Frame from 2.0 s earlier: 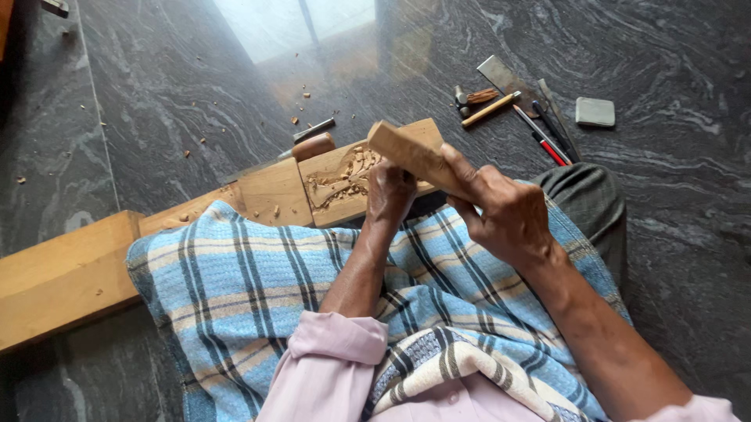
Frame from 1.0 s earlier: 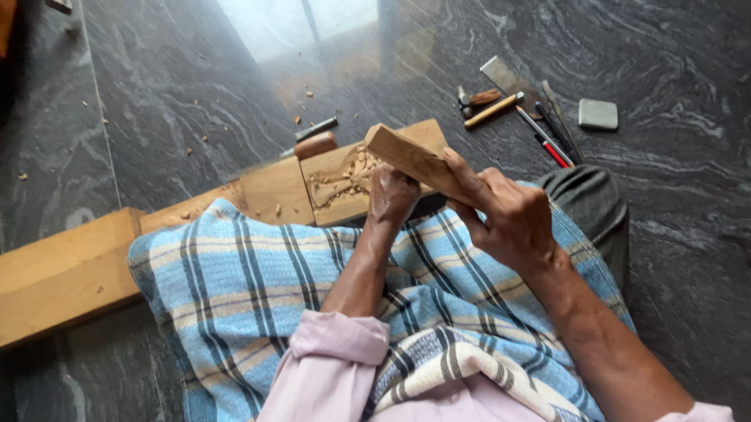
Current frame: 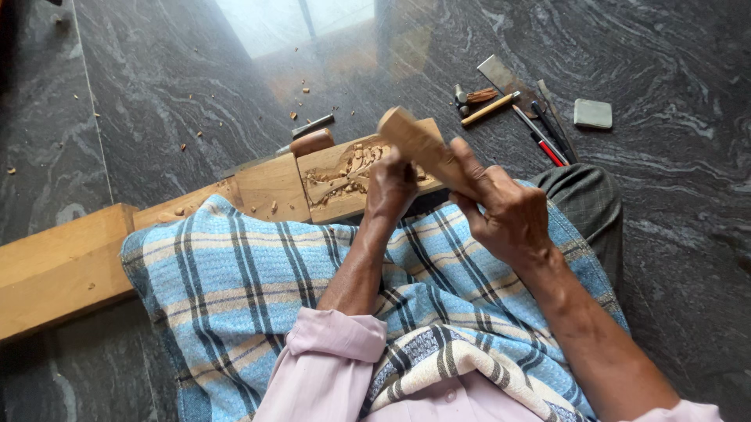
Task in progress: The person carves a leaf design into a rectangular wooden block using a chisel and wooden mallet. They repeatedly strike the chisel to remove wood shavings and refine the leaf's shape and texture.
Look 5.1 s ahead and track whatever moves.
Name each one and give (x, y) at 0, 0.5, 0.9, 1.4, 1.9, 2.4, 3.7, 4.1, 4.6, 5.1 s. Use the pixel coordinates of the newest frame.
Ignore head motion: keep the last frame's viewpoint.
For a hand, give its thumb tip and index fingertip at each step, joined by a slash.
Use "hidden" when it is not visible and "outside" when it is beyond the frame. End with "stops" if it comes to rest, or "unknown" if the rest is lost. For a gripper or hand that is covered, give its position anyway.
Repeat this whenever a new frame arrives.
wooden block mallet: (428, 154) (475, 132) (503, 119) (496, 121) (493, 121) (493, 119) (470, 136) (433, 151) (477, 132) (467, 135)
wooden-handled carving chisel: (407, 171) (405, 161) (381, 148) (390, 156) (392, 154) (396, 157) (395, 157) (409, 170) (392, 156) (405, 155)
left hand: (403, 159)/(413, 160) (408, 161)/(417, 168) (405, 144)/(407, 140) (414, 158)/(410, 158) (414, 159)/(411, 161) (414, 156)/(409, 159) (415, 161)/(412, 160) (413, 164)/(412, 160) (412, 159)/(414, 158) (415, 169)/(418, 164)
right hand: (456, 196)/(462, 146) (476, 181)/(508, 121) (495, 170)/(538, 112) (489, 172)/(528, 114) (487, 173)/(525, 115) (486, 174)/(531, 112) (474, 188)/(507, 129) (458, 195)/(469, 139) (478, 183)/(513, 124) (472, 182)/(510, 130)

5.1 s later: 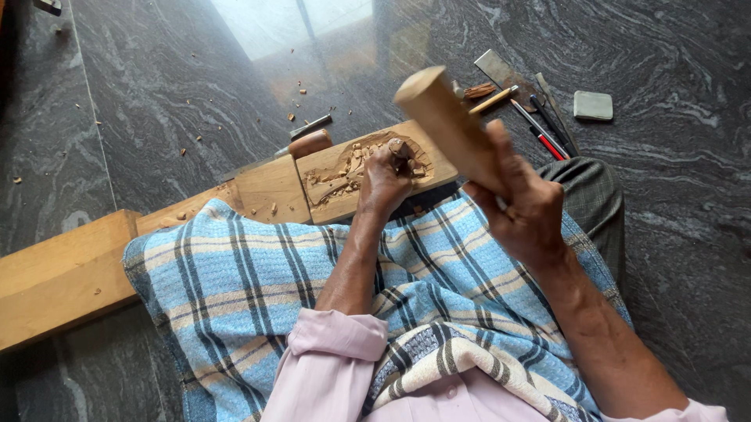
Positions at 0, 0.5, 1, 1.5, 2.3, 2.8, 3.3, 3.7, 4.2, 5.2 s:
wooden block mallet: (455, 131) (472, 128) (465, 129) (431, 150) (502, 119) (505, 119) (510, 118) (528, 109) (564, 99) (553, 99)
wooden-handled carving chisel: (399, 154) (372, 144) (391, 150) (403, 163) (371, 144) (359, 137) (361, 134) (439, 98) (438, 139) (432, 142)
left hand: (409, 167)/(412, 162) (391, 149)/(391, 144) (406, 157)/(412, 155) (409, 162)/(414, 163) (390, 145)/(389, 148) (376, 134)/(379, 134) (379, 133)/(382, 132) (450, 107)/(446, 99) (475, 118)/(477, 105) (476, 116)/(473, 102)
right hand: (463, 178)/(497, 125) (475, 180)/(509, 119) (472, 180)/(504, 121) (454, 193)/(467, 137) (491, 160)/(510, 119) (495, 157)/(513, 120) (500, 157)/(517, 123) (514, 141)/(519, 126) (551, 118)/(547, 116) (539, 121)/(538, 118)

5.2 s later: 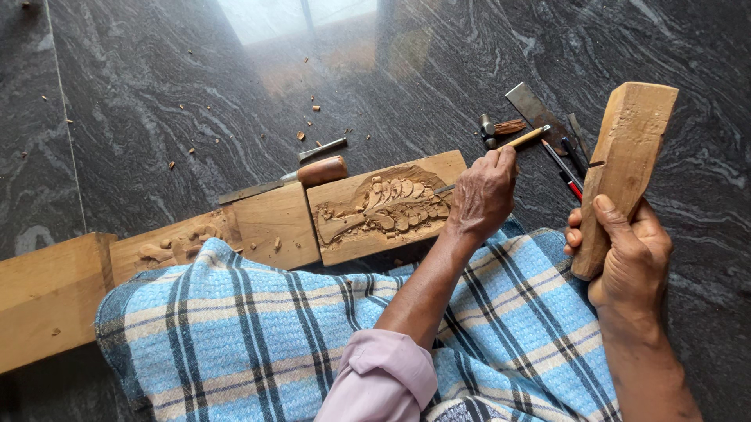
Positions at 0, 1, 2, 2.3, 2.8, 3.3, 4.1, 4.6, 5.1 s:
wooden block mallet: (622, 173) (556, 170) (547, 176) (533, 187) (556, 177) (530, 179) (544, 178) (540, 180) (563, 177)
wooden-handled carving chisel: (455, 186) (452, 185) (453, 182) (450, 181) (448, 182) (447, 180) (448, 180) (443, 175) (447, 186)
left hand: (511, 165)/(509, 148) (502, 167)/(505, 168) (504, 171)/(503, 167) (499, 168)/(500, 159) (503, 162)/(501, 166) (499, 168)/(499, 167) (498, 167)/(498, 167) (489, 172)/(497, 171) (499, 179)/(499, 177)
right hand: (605, 198)/(595, 188) (546, 198)/(580, 154) (535, 207)/(573, 163) (525, 213)/(558, 169) (544, 204)/(575, 162) (523, 215)/(559, 169) (532, 203)/(567, 159) (529, 207)/(558, 163) (547, 207)/(576, 160)

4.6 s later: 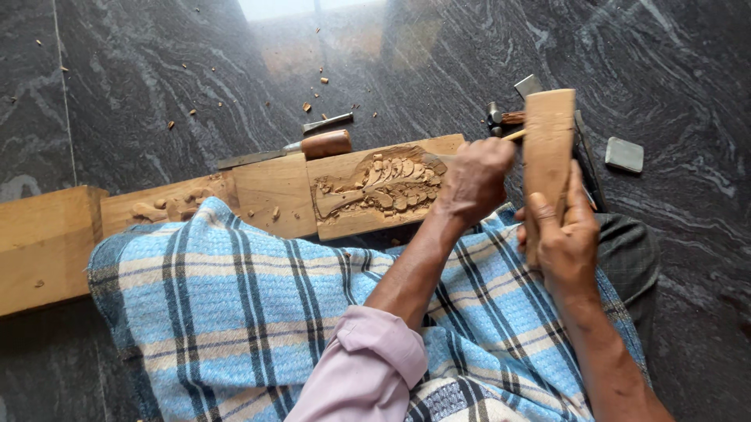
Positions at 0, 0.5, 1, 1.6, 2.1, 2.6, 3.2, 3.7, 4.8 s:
wooden block mallet: (548, 171) (572, 169) (560, 171) (570, 171) (570, 173) (541, 180) (550, 178) (562, 174) (538, 177)
right hand: (536, 196)/(566, 157) (554, 196)/(584, 154) (544, 203)/(582, 163) (551, 199)/(586, 156) (551, 202)/(588, 161) (530, 209)/(565, 168) (536, 203)/(576, 168) (545, 202)/(585, 164) (529, 203)/(561, 163)

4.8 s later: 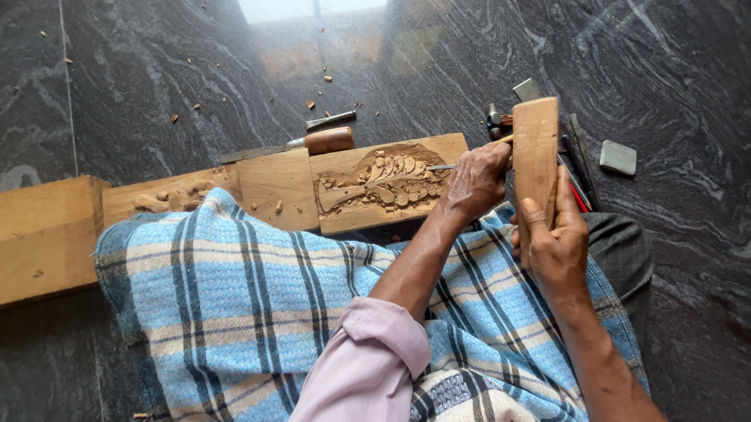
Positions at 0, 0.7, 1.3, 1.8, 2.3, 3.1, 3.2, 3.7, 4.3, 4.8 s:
wooden block mallet: (536, 177) (556, 171) (545, 175) (554, 185) (581, 197) (560, 196) (537, 201) (535, 204) (557, 196) (548, 195)
left hand: (505, 164)/(503, 163) (508, 171)/(513, 172) (498, 171)/(497, 173) (495, 188)/(498, 186) (514, 173)/(510, 175) (510, 173)/(501, 179) (506, 177)/(500, 178) (498, 177)/(497, 183) (503, 178)/(499, 177) (506, 178)/(498, 178)
right hand: (528, 201)/(559, 164) (544, 194)/(574, 157) (532, 205)/(573, 167) (542, 211)/(576, 170) (552, 229)/(589, 191) (538, 229)/(580, 187) (520, 232)/(562, 189) (518, 232)/(564, 192) (530, 224)/(567, 186) (520, 227)/(570, 186)

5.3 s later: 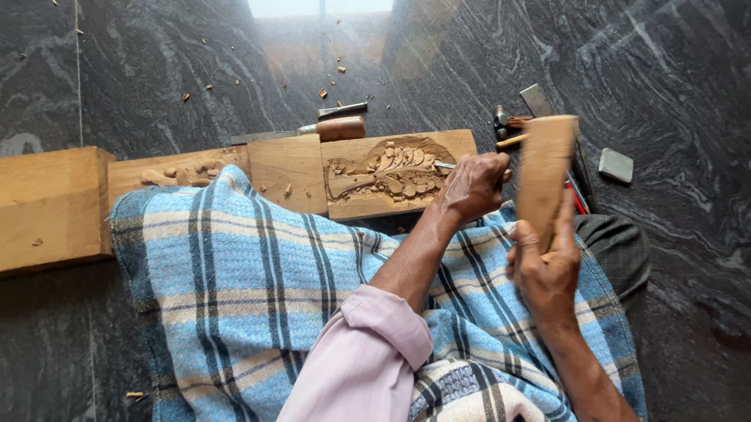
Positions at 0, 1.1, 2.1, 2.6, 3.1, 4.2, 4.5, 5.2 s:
wooden block mallet: (542, 193) (559, 189) (542, 188) (560, 182) (541, 183) (558, 173) (558, 171) (545, 175)
wooden-handled carving chisel: (456, 168) (462, 167) (461, 165) (462, 167) (460, 163) (473, 159) (456, 161) (454, 162)
left hand: (500, 178)/(494, 183) (510, 172)/(506, 177) (501, 172)/(502, 168) (509, 172)/(506, 171) (509, 166)/(505, 170) (514, 164)/(520, 159) (500, 155)/(503, 158) (499, 166)/(502, 158)
right hand: (519, 224)/(565, 188) (536, 218)/(576, 182) (523, 218)/(563, 180) (536, 212)/(579, 178) (524, 213)/(565, 178) (538, 196)/(567, 160) (540, 198)/(571, 164) (526, 204)/(567, 167)

